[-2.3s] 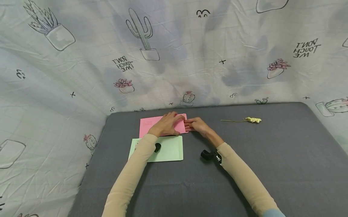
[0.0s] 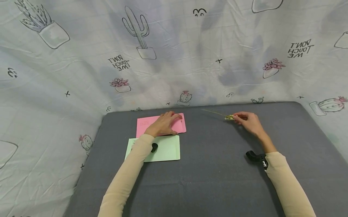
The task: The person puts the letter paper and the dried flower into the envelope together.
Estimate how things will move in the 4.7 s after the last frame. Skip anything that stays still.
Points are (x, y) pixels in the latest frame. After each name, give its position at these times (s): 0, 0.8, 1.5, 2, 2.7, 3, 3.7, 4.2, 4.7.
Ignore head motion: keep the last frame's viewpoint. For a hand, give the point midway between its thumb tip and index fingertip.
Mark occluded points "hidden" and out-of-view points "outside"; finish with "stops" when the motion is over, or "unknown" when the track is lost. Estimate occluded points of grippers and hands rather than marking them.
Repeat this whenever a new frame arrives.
yellow dried flower with thin stem: (227, 117) (206, 119) (196, 118) (194, 119) (189, 119) (186, 120) (184, 120) (184, 119) hidden
right hand: (233, 117) (210, 116) (201, 114) (199, 114) (194, 115) (192, 116) (188, 118) (183, 119) (181, 118)

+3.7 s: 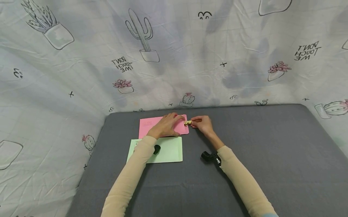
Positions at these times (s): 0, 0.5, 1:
right hand: (190, 121) (184, 122) (183, 122)

